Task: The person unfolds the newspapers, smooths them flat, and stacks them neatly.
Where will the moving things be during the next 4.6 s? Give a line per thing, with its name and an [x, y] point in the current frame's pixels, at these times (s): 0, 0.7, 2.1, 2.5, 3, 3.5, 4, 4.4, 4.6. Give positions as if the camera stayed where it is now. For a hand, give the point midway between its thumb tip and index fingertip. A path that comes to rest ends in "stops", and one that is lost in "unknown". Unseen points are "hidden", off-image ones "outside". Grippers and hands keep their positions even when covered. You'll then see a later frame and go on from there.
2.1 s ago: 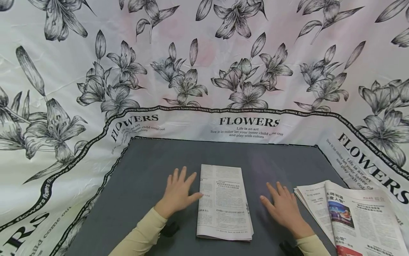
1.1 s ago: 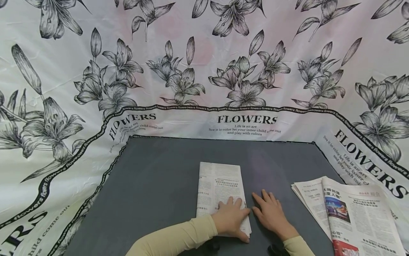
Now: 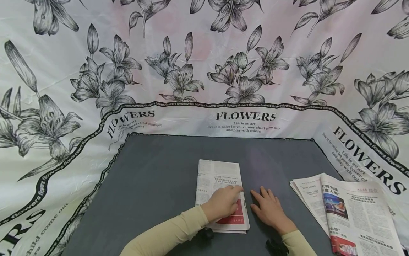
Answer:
newspaper with red masthead and orange page: [220, 193] [219, 191] [192, 193] [193, 194] [193, 194] [193, 193] [197, 189] [202, 185] [205, 183]
left hand: [243, 196] [204, 174] [147, 194] [141, 189] [195, 199] [198, 204] [200, 181] [211, 172] [215, 172]
right hand: [254, 197] [247, 197] [243, 198] [243, 196] [215, 179] [210, 179] [218, 189] [218, 194] [217, 195]

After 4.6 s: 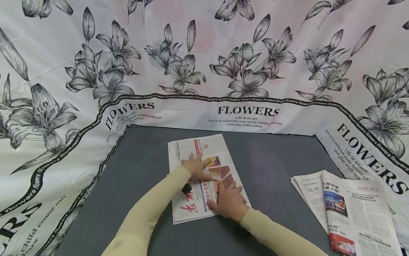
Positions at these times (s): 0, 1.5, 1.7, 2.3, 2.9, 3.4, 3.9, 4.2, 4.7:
left hand: [215, 167] [190, 156] [170, 158] [165, 167] [165, 170] [170, 172] [173, 172] [183, 187] [185, 194]
right hand: [217, 191] [215, 189] [201, 186] [178, 197] [176, 197] [176, 193] [184, 187] [187, 180] [206, 170]

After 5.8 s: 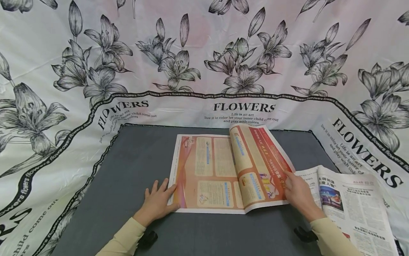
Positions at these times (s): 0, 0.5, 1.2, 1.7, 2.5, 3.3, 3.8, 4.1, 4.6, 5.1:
newspaper with red masthead and orange page: [235, 171] [237, 172] [221, 172] [218, 172] [218, 171] [218, 172] [217, 176] [215, 182] stops
left hand: [182, 194] [181, 194] [163, 194] [160, 194] [189, 164] [203, 172] [203, 168] [206, 166] [213, 171] [221, 170]
right hand: [287, 178] [297, 188] [284, 193] [286, 197] [256, 168] [234, 172] [234, 181] [231, 198] [228, 192] [231, 182]

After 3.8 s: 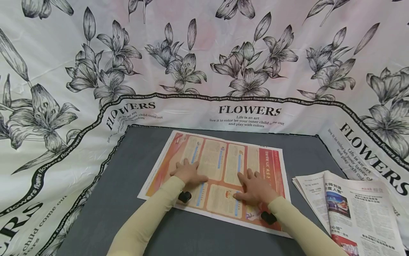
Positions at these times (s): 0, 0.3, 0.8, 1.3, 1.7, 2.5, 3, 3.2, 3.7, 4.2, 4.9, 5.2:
newspaper with red masthead and orange page: [221, 178] [219, 184] [216, 186] stops
left hand: [207, 169] [210, 167] [217, 173] [225, 172] unknown
right hand: [238, 184] [235, 200] [232, 194] [235, 184] [232, 184] [268, 175] [266, 196] [266, 197] [269, 195] [267, 197] [266, 199] [263, 199]

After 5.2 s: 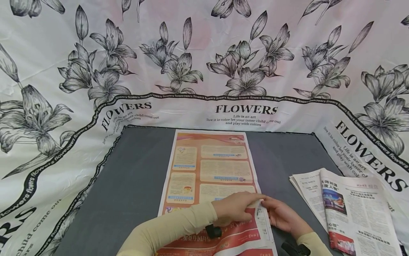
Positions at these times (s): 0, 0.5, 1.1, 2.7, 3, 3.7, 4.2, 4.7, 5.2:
newspaper with red masthead and orange page: [213, 186] [214, 185] [205, 187] [199, 186] stops
left hand: [263, 206] [248, 182] [164, 160] [98, 196] [86, 192] [109, 168] [170, 169] [202, 176] [203, 177]

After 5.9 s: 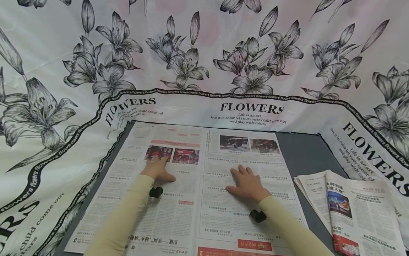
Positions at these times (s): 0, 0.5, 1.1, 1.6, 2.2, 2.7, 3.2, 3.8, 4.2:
folded newspaper with blue photo: [364, 213] [364, 213] [364, 213] [364, 213] [364, 213] [363, 213] [364, 212] [318, 186] [255, 171]
left hand: [175, 167] [155, 168] stops
right hand: [232, 177] [257, 179] [262, 180] [277, 182] [332, 204] [328, 205] [333, 201] [313, 175] [258, 158]

